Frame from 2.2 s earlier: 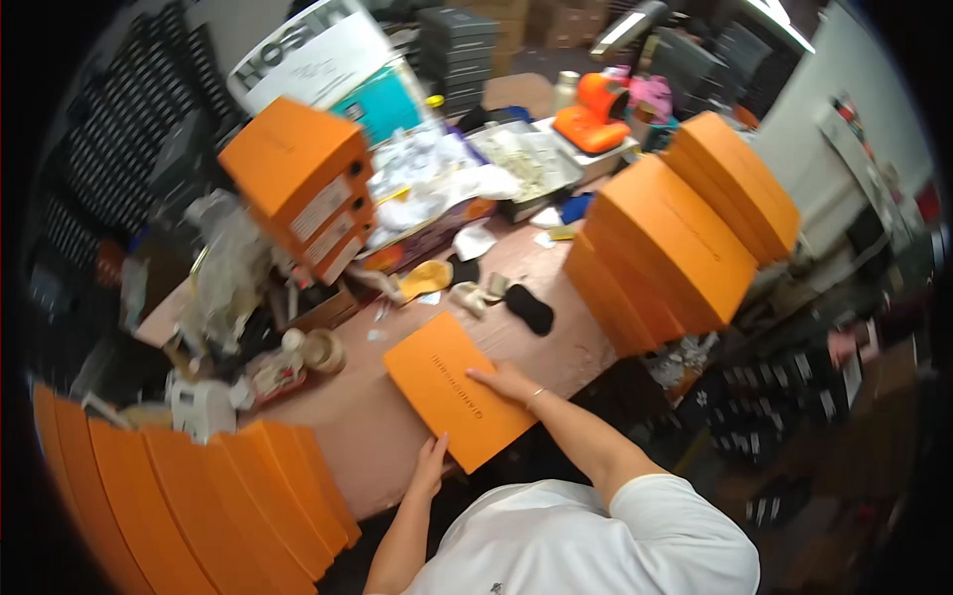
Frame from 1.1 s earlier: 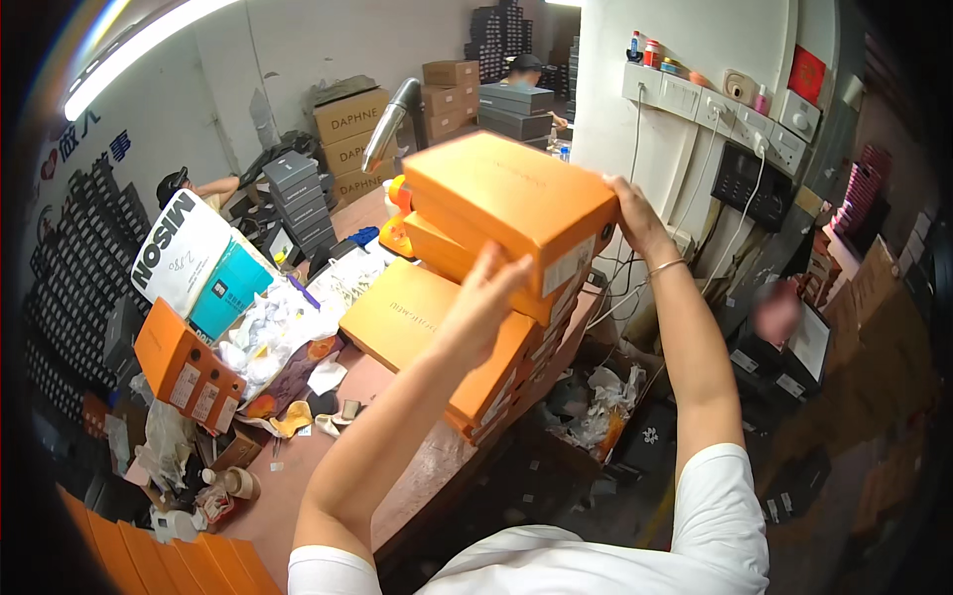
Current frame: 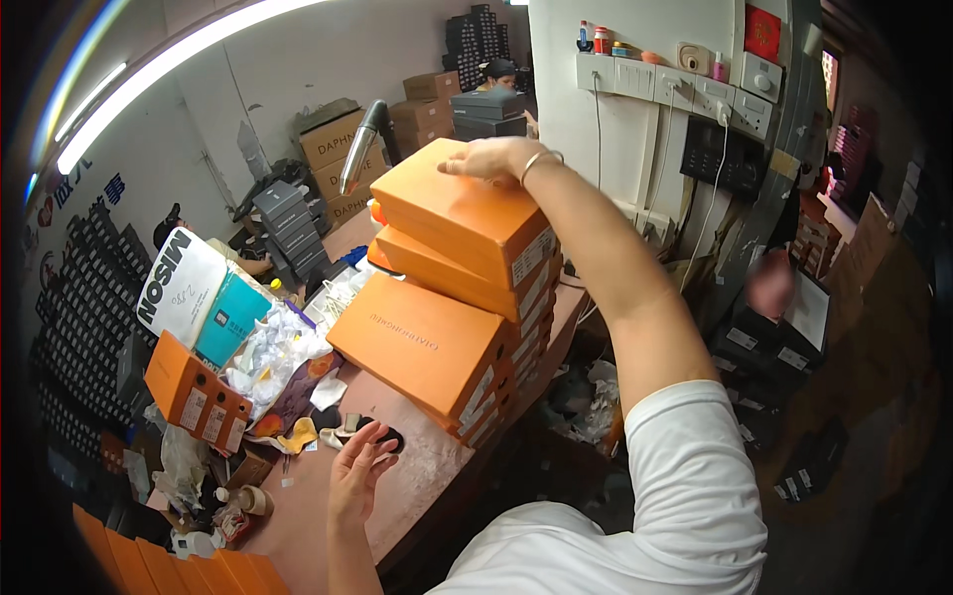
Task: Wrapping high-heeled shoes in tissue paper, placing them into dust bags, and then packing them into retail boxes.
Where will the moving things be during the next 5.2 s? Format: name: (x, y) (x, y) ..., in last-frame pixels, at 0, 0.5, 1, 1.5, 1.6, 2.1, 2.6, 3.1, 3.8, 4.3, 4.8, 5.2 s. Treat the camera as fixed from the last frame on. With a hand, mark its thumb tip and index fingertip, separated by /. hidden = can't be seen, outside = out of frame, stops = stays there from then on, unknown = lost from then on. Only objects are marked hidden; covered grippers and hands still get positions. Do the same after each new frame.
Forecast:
orange shoe box base: hidden hidden hidden hidden hidden (213, 583) (351, 520) (341, 527) stops
orange shoe box lid: hidden hidden hidden hidden hidden (203, 584) (343, 519) (307, 575) stops
white dust bag: hidden hidden hidden hidden hidden hidden hidden hidden (345, 518) (351, 504) (376, 478) (376, 482)
white foam wrapping sheet: hidden hidden hidden hidden hidden hidden hidden (302, 482) (302, 482) (302, 482) (267, 529) (222, 535)
left hand: (366, 447)/(374, 427) (351, 364)/(344, 358) (346, 509)/(351, 498) outside/(323, 594) outside/(325, 592) outside (339, 546)/(349, 542) (281, 582)/(283, 569) (369, 558)/(356, 539) (378, 562)/(357, 540) (323, 571)/(323, 568) (307, 587)/(320, 582)
right hand: (445, 178)/(458, 175) (409, 230)/(406, 190) (315, 514)/(274, 486) unknown

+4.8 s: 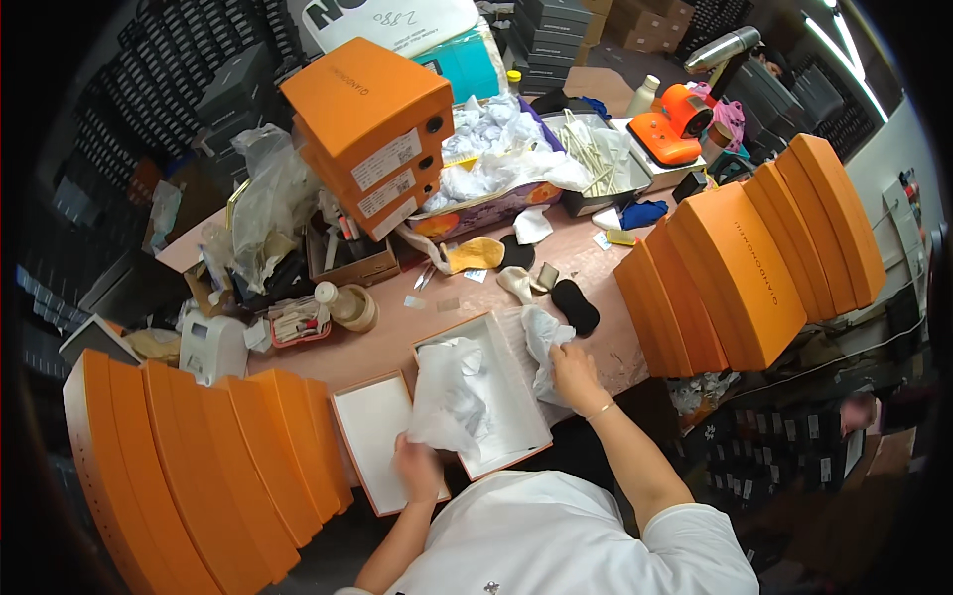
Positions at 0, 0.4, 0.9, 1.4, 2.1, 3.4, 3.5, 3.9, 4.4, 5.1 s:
black high-heeled sandal: hidden hidden hidden hidden hidden hidden hidden (452, 387) (484, 409) (468, 406)
white dust bag: hidden (459, 383) (459, 383) (459, 383) (459, 383) (450, 390) (452, 386) (459, 426) (451, 436) (382, 433)
white foam wrapping sheet: (450, 396) (394, 405) (415, 412) (407, 407) (411, 394) (518, 366) stops
left hand: (422, 437)/(424, 433) (454, 486)/(461, 475) (429, 400)/(410, 379) (422, 396)/(404, 377) (439, 387)/(430, 379) (458, 436)/(463, 416) (463, 438)/(450, 409) (427, 445)/(438, 423) (382, 433)/(386, 435) (442, 406)/(476, 397)
right hand: (557, 368)/(554, 351) (452, 479)/(436, 449) (519, 425)/(517, 406) (779, 424)/(783, 412) (521, 409)/(530, 370) (474, 406)/(472, 385) (475, 406)/(478, 391) (493, 488)/(496, 480) (514, 398)/(507, 398) (508, 376)/(500, 360)

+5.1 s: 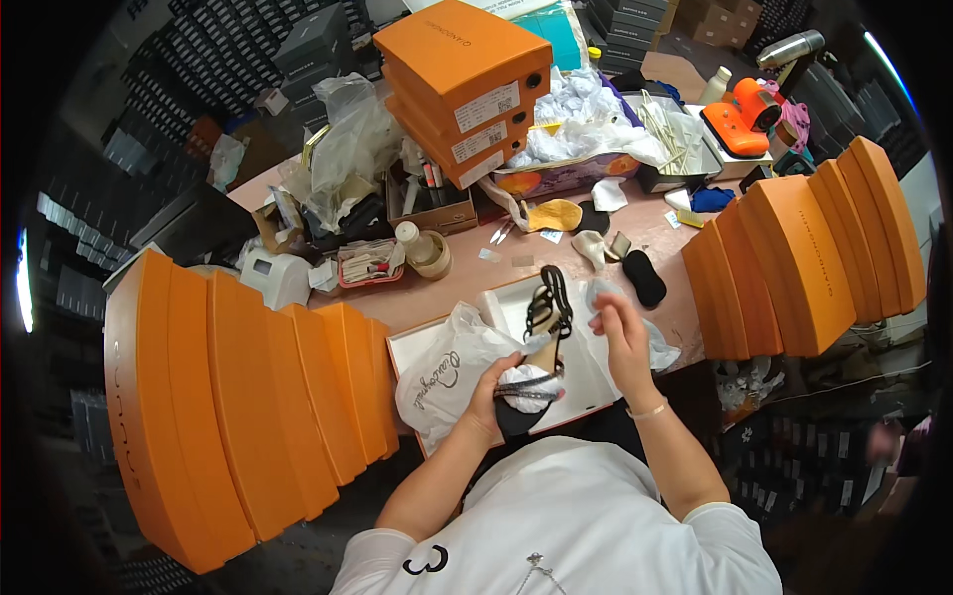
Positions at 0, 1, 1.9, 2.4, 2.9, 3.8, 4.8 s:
black high-heeled sandal: (538, 357) (556, 380) (551, 305) (532, 318) (510, 356) (482, 381) (486, 409)
black sock: (643, 278) (643, 278) (607, 234) (586, 274) (547, 347) (489, 381) (540, 331)
left hand: (513, 353)/(546, 350) (524, 361)/(554, 352) (539, 297)/(554, 293) (498, 294)/(533, 289) (477, 334)/(518, 325) (456, 380)/(496, 359) (477, 428)/(510, 397)
right hand: (584, 327)/(577, 311) (590, 347)/(577, 358) (617, 252)/(618, 230) (570, 342)/(558, 324) (551, 362)/(550, 351) (500, 396)/(487, 383) (555, 351)/(535, 333)

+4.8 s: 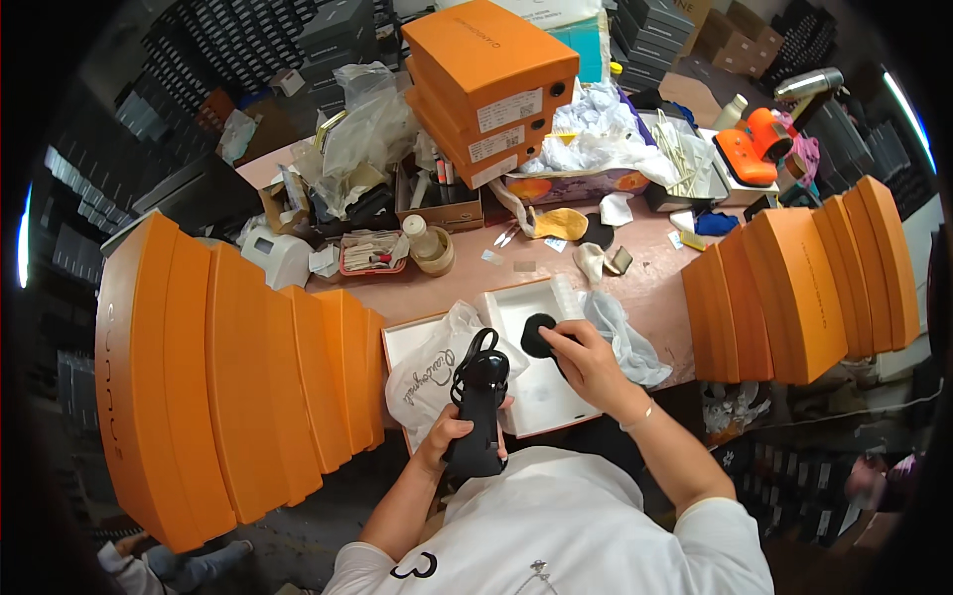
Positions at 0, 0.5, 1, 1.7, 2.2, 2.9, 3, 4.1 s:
black high-heeled sandal: (478, 408) (484, 407) (480, 398) (440, 369) stops
white dust bag: (625, 338) (625, 338) (625, 338) (625, 338) (635, 320) (527, 364) (525, 367) (527, 377)
black sock: (539, 335) (510, 340) (499, 346) (636, 277) (647, 281) stops
left hand: (467, 426)/(502, 397) (478, 428)/(496, 430) (466, 396)/(492, 387) (523, 378)/(519, 360) (560, 320)/(566, 307) (482, 387)/(492, 358) (486, 388)/(489, 352) (490, 404)/(489, 370)
right hand: (552, 355)/(534, 336) (540, 375)/(508, 366) (507, 383)/(500, 353) (617, 317)/(627, 307) (652, 335)/(646, 323) (546, 437)/(527, 424) (556, 442)/(537, 430) (565, 330)/(557, 313)

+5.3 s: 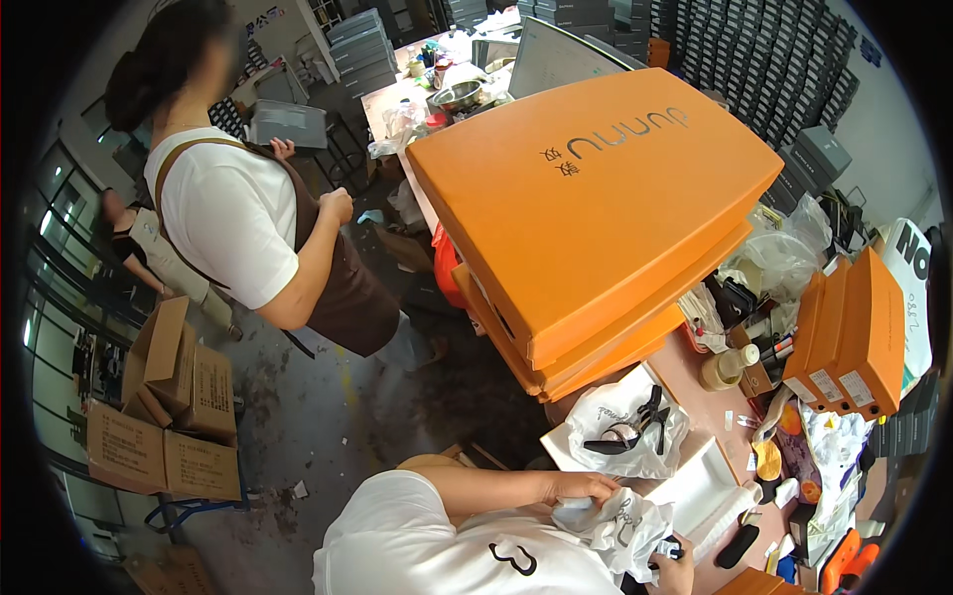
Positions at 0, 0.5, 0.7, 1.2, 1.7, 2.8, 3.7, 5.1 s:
black high-heeled sandal: (666, 553) (731, 524) (747, 528) (680, 539) (710, 508) (702, 516) (685, 490) (666, 439)
white dust bag: (622, 531) (636, 430) (666, 468) (680, 504) stops
yellow and white sock: (767, 458) (767, 458) (767, 458) (767, 458) (767, 458) (767, 458) (781, 451) (749, 401)
left hand: (606, 504)/(628, 500) (603, 424)/(618, 418) (641, 521)/(657, 523) (692, 510)/(692, 508) (701, 539)/(713, 523) (692, 544)/(688, 540) (681, 520)/(688, 508) (669, 469)/(673, 460)
right hand: (657, 551)/(662, 535) (741, 556)/(745, 546) (743, 569)/(747, 559) (656, 559)/(690, 543) (728, 546)/(746, 543) (744, 538)/(753, 539) (774, 471)/(777, 467) (753, 386)/(764, 372)

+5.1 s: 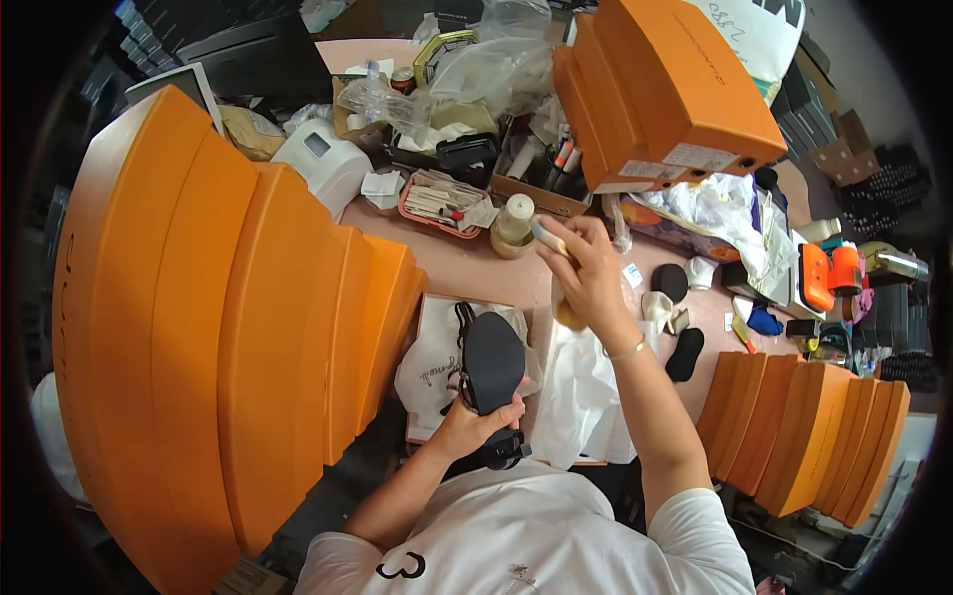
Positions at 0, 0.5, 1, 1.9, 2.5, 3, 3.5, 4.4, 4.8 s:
black high-heeled sandal: (493, 378) (491, 389) (502, 409) (525, 461) (532, 469) (521, 473) stops
yellow and white sock: (558, 260) (524, 217) (616, 272) (544, 457) (553, 463) (568, 447) (554, 450) (606, 431) (573, 455)
clear bottle with white cap: (515, 222) (507, 225) (583, 238) (530, 230) stops
left hand: (519, 407)/(522, 386) (516, 419)/(517, 401) (522, 436)/(526, 433) (531, 492)/(531, 481) (541, 497)/(545, 478) (530, 503)/(532, 483) stops
right hand: (547, 249)/(549, 222) (509, 228)/(514, 195) (639, 252)/(645, 245) (545, 476)/(544, 470) (553, 484)/(556, 475) (556, 468)/(567, 455) (557, 468)/(561, 460) (605, 445)/(612, 436) (561, 484)/(572, 478)

